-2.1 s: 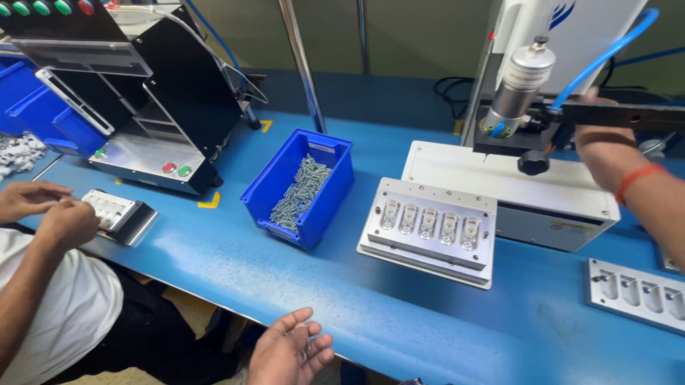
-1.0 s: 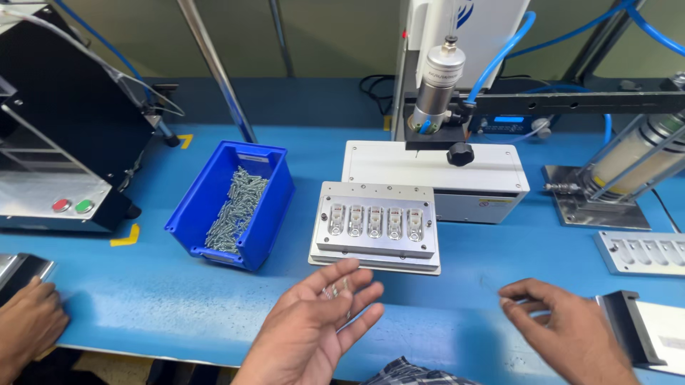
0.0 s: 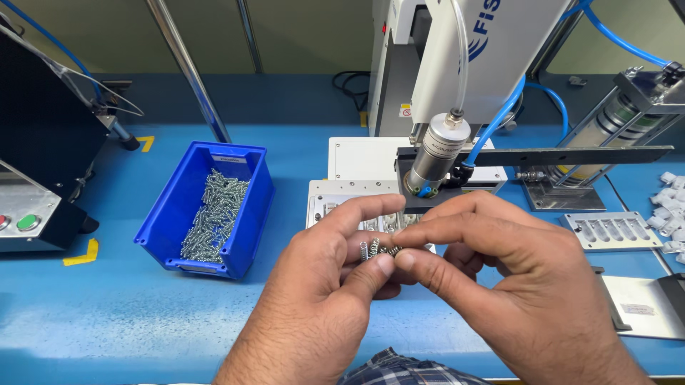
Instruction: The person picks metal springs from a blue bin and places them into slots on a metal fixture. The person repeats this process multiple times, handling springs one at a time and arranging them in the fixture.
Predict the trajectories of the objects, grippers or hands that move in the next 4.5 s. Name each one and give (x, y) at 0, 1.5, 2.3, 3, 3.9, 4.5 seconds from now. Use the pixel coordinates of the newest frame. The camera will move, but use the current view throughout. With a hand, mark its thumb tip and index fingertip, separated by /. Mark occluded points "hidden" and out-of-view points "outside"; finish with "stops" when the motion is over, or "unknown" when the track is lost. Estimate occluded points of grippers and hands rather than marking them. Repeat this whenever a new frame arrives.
handful of metal springs: (375, 249) (387, 251) (396, 233) (402, 247) (340, 278) (423, 251)
single metal spring: (394, 250) (415, 223) (424, 246) (454, 227) hidden hidden
left hand: (387, 259)/(404, 211) (367, 229)/(392, 216) (378, 215)/(397, 191) (378, 231)/(400, 222) (357, 268)/(379, 253) (437, 259)/(435, 248)
right hand: (411, 267)/(402, 243) (433, 239)/(437, 220) (423, 258)/(427, 225) (466, 236)/(469, 196) (465, 202)/(464, 191) (467, 267)/(452, 254)

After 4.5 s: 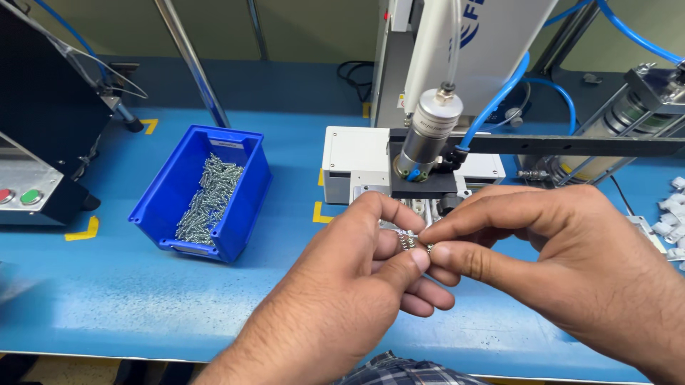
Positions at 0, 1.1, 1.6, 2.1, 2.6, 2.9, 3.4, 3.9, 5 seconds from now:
handful of metal springs: (408, 242) (386, 217) (371, 222) (433, 198) (440, 207) (387, 233) (361, 232) (347, 243) (267, 239)
single metal spring: (430, 249) (461, 200) (456, 226) (456, 226) (456, 226) (456, 226) (456, 226) hidden hidden
single metal spring: hidden hidden hidden (469, 215) (459, 196) (394, 225) stops
single metal spring: hidden hidden hidden hidden hidden hidden hidden (361, 242) (334, 217)
left hand: (420, 250)/(420, 240) (395, 227)/(397, 209) (379, 235)/(379, 226) (445, 201)/(454, 203) (460, 215)/(448, 217) (405, 235)/(391, 242) (368, 244)/(374, 238) (342, 255)/(362, 259) (267, 239)/(289, 247)
right hand: (452, 260)/(438, 247) (461, 207)/(462, 194) (469, 209)/(472, 204) (487, 216)/(478, 192) (477, 194)/(476, 181) (464, 209)/(460, 189) (424, 217)/(422, 196) (371, 262)/(362, 242) (333, 214)/(342, 208)

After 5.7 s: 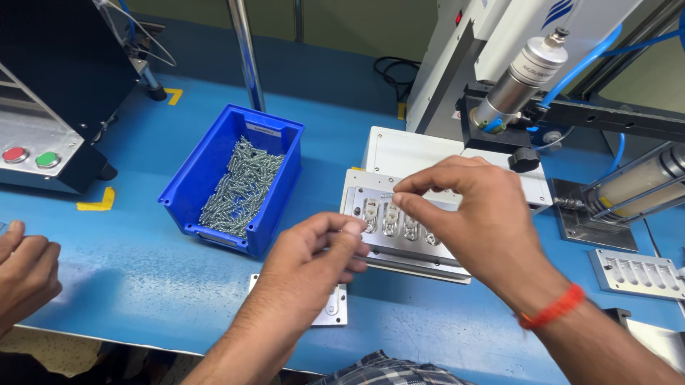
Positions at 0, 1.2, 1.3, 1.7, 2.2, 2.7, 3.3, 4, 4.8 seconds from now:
metal fixture loaded with white parts: (409, 224) (372, 178) (305, 171) (225, 175) (231, 172) (231, 172) hidden hidden hidden
empty slotted metal fixture: (300, 301) (300, 301) (300, 301) (300, 301) (279, 300) (473, 279) (586, 275) stops
left hand: (358, 228)/(367, 230) (271, 342)/(210, 277) (271, 344)/(210, 278) (273, 350)/(215, 280) (276, 348)/(217, 283) (273, 349)/(216, 282) (216, 225)/(207, 216) (248, 212)/(255, 195) (233, 179)/(238, 174)
right hand: (401, 205)/(404, 196) (371, 223)/(378, 154) (312, 212)/(322, 146) (214, 207)/(242, 163) (302, 329)/(289, 283) (494, 307)/(483, 279) (481, 352)/(513, 307) (476, 374)/(511, 318) (477, 375)/(512, 320)

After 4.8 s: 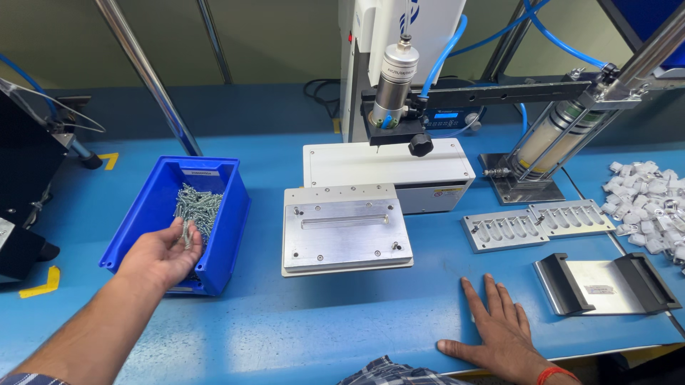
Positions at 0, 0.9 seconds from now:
handful of metal springs: (186, 233) (192, 220)
left hand: (179, 224)/(184, 218) (186, 213)/(200, 207)

